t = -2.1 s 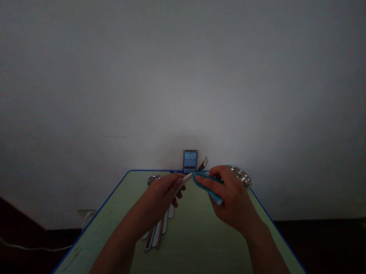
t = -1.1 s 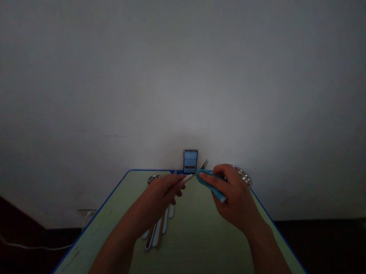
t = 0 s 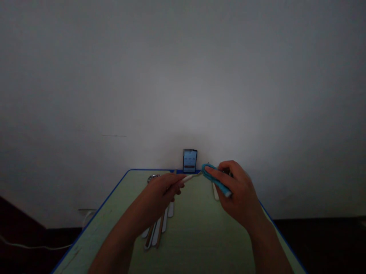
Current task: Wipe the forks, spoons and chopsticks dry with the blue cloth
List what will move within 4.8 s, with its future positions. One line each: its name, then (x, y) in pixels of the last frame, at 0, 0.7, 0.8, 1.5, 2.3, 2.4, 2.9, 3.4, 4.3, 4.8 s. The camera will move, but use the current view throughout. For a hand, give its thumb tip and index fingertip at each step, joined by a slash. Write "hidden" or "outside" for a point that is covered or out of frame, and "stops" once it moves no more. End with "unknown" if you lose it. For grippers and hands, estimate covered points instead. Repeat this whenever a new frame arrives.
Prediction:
left hand: (182, 183)/(189, 182) (179, 185)/(185, 188) (180, 184)/(184, 189) (184, 176)/(185, 187) (186, 176)/(187, 189) (186, 177)/(187, 188) (183, 178)/(187, 184) (181, 178)/(185, 183) (178, 181)/(183, 186) (179, 179)/(182, 191)

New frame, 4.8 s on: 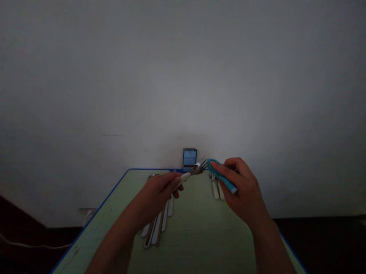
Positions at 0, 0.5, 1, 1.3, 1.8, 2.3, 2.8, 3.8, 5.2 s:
folded blue cloth: (221, 175) (215, 183) (215, 183) (215, 181) (217, 180) (219, 178) (221, 176) (213, 180) (218, 176)
left hand: (181, 178)/(184, 189) (186, 175)/(188, 187) (187, 176)/(188, 185) (185, 175)/(188, 183) (183, 176)/(186, 184) (182, 177)/(186, 183) (181, 178)/(185, 185) (189, 174)/(189, 187) (183, 179)/(184, 190)
right hand: (224, 180)/(212, 163) (220, 186)/(203, 173) (220, 186)/(204, 172) (221, 185)/(204, 171) (223, 185)/(206, 168) (224, 182)/(210, 166) (224, 180)/(212, 164) (218, 181)/(203, 169) (222, 179)/(209, 164)

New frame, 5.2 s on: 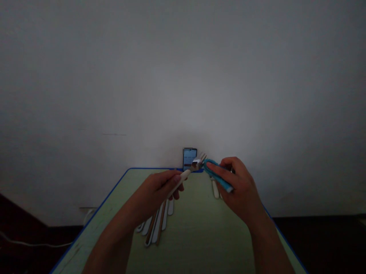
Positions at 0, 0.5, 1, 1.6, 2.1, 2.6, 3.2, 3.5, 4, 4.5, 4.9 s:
metal fork with white handle: (188, 173) (187, 174) (189, 171) (188, 170) (193, 171) (193, 170) (193, 167) (192, 166) (190, 164) (190, 162) (188, 161)
folded blue cloth: (217, 175) (219, 172) (217, 174) (219, 173) (213, 178) (211, 179) (209, 182) (208, 184) (206, 189) (206, 193) (205, 196)
left hand: (182, 178)/(183, 189) (183, 179)/(184, 191) (188, 173)/(193, 180) (187, 174)/(193, 175) (193, 175)/(199, 175) (194, 174)/(200, 172) (193, 172)/(200, 169) (192, 171)/(198, 168) (190, 169)/(196, 166) (190, 167)/(195, 166) (189, 166)/(194, 165)
right hand: (221, 179)/(208, 163) (220, 176)/(212, 160) (218, 178)/(209, 161) (218, 177)/(212, 160) (214, 181)/(204, 165) (212, 183)/(201, 168) (211, 187)/(197, 171) (211, 190)/(196, 175) (208, 194)/(192, 181) (209, 198)/(190, 186) (210, 200)/(190, 191)

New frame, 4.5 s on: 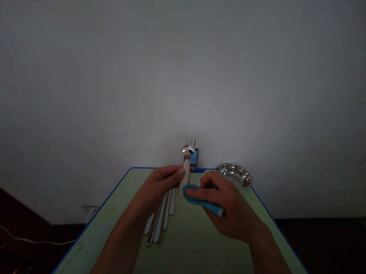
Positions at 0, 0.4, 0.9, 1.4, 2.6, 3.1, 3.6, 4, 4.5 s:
metal fork with white handle: (186, 167) (185, 165) (189, 173) (191, 176) (190, 172) (188, 169) (187, 167) stops
folded blue cloth: (202, 199) (201, 203) (208, 191) (209, 187) (206, 193) (205, 195) (203, 197) (203, 199) (202, 201)
left hand: (186, 173)/(192, 171) (185, 171)/(191, 169) (189, 179)/(196, 175) (191, 182)/(198, 178) (190, 179)/(195, 174) (188, 177)/(194, 172) (188, 174)/(193, 170) stops
right hand: (205, 205)/(186, 193) (207, 208)/(185, 198) (208, 195)/(194, 181) (211, 190)/(198, 175) (209, 197)/(192, 184) (207, 199)/(191, 189) (206, 202)/(189, 192) (207, 204)/(188, 195) (206, 205)/(188, 198)

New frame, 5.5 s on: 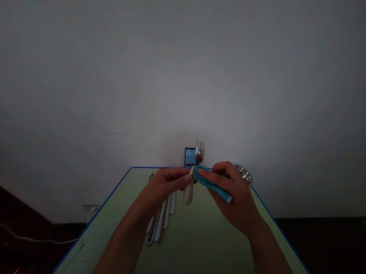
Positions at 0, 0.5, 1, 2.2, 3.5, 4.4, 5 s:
folded blue cloth: (212, 183) (211, 183) (210, 186) (207, 194) (208, 200) (213, 183) (212, 184)
left hand: (192, 178)/(197, 171) (193, 180)/(197, 173) (193, 180)/(196, 173) (193, 173)/(194, 173) (193, 170)/(194, 169) (194, 179)/(196, 177) (197, 181)/(191, 179)
right hand: (212, 187)/(199, 171) (211, 188)/(198, 172) (211, 190)/(195, 176) (210, 198)/(192, 189) (211, 203)/(192, 197) (214, 186)/(202, 171) (214, 188)/(200, 171)

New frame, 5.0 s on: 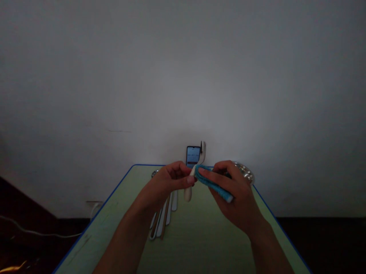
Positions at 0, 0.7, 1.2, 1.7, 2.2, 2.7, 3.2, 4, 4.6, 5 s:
metal fork with white handle: (194, 170) (193, 168) (193, 167) (192, 165) (192, 163) (191, 163) (190, 162) (190, 161) (191, 169) (195, 170)
folded blue cloth: (213, 183) (211, 185) (211, 187) (210, 189) (208, 192) (207, 194) (207, 197) (206, 200) (217, 184) (213, 181)
left hand: (197, 180)/(191, 177) (196, 177)/(190, 174) (195, 176)/(189, 172) (192, 174)/(189, 170) (192, 172)/(187, 170) (192, 170)/(187, 168) (192, 169)/(190, 166) (193, 169)/(191, 165) (194, 179)/(197, 171) (199, 181)/(203, 169)
right hand: (214, 186)/(201, 170) (212, 188)/(197, 173) (210, 190)/(195, 175) (209, 192)/(194, 179) (208, 196)/(191, 185) (208, 197)/(191, 190) (209, 200)/(190, 193) (210, 203)/(189, 199) (214, 185)/(203, 172) (213, 185)/(202, 169)

